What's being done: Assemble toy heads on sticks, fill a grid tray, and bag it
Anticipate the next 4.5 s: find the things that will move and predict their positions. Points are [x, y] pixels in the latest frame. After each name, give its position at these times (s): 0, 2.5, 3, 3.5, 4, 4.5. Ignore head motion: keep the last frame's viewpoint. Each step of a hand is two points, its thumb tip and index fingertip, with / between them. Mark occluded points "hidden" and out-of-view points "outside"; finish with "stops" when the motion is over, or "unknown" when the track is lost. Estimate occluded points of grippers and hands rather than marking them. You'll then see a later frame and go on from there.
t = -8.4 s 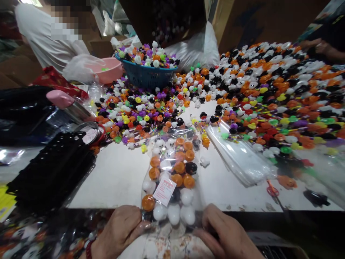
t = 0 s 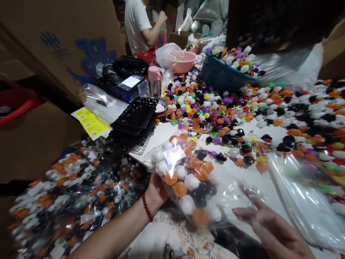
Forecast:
clear bag of Halloween toys: [189, 180] [198, 174] [193, 171] [190, 172] stops
left hand: [162, 167]/[173, 168] [180, 157]/[177, 144] [171, 136]/[175, 137] [175, 137]/[178, 138] [179, 144]/[181, 137] [177, 139]/[181, 137]

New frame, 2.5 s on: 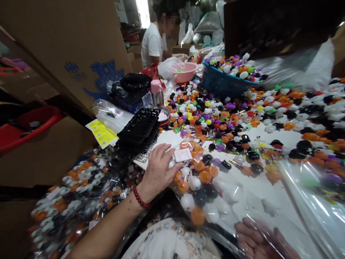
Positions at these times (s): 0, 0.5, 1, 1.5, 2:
clear bag of Halloween toys: [198, 183] [193, 180] [190, 181] stops
left hand: [180, 165]/[178, 152] [171, 145]/[176, 145] [175, 145]/[180, 146] [179, 152]/[182, 145] [178, 147]/[182, 145]

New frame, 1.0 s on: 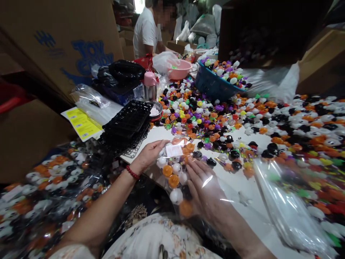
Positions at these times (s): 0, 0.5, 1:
left hand: [168, 142]/[172, 142] [172, 149]/[174, 142] [170, 144]/[174, 142]
right hand: [192, 182]/[184, 166] [186, 175]/[178, 161] [185, 175]/[178, 161]

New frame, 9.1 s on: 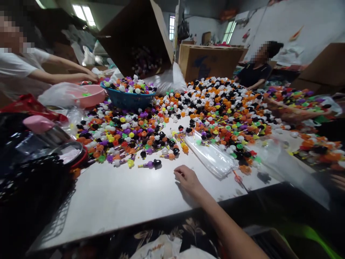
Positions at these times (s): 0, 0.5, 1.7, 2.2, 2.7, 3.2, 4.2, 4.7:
black plastic grid tray: hidden [100, 208] [109, 202] [113, 199] stops
orange-headed toy stick: [171, 156] [168, 156] [180, 185] [183, 185] [184, 186] [180, 180] [183, 188] [181, 190]
white-headed toy stick: hidden hidden [165, 151] [165, 151] [167, 161] [168, 172] [175, 182] [177, 184]
right hand: [176, 172]/[174, 173] [170, 162]/[166, 161] [175, 188]/[174, 183] [178, 188]/[179, 180] [180, 188]/[180, 178] [184, 186]/[180, 176] [187, 195]/[184, 183] [184, 193]/[181, 189]

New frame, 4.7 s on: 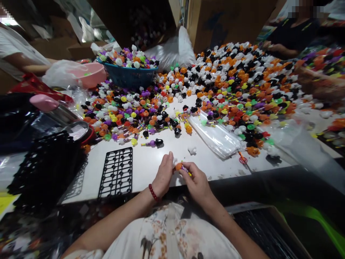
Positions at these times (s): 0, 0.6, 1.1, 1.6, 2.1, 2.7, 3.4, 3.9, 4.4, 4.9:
orange-headed toy stick: [180, 167] [182, 170] [181, 173] [181, 166] [180, 157] [180, 147] stops
yellow-headed toy stick: [134, 142] [134, 142] [134, 142] [134, 142] [134, 142] [134, 142] [132, 143] [130, 143] [147, 155] [169, 152]
purple-headed toy stick: hidden hidden hidden hidden hidden hidden [149, 130] [158, 138] [169, 149] [174, 161]
left hand: [172, 152]/[174, 162] [176, 156]/[174, 166] [177, 162]/[176, 171] [173, 154]/[173, 163] [171, 159]/[171, 169] [157, 146]/[158, 146] [137, 140]/[138, 135] [138, 142]/[138, 141] [152, 148]/[155, 149] [163, 135]/[163, 137]
right hand: [182, 170]/[179, 166] [183, 170]/[181, 169] [181, 174]/[177, 174] [181, 169]/[179, 161] [175, 171]/[175, 178] [176, 156]/[172, 147] [162, 141]/[155, 137] [153, 131]/[151, 129] [166, 153]/[165, 141] [174, 159]/[172, 162]

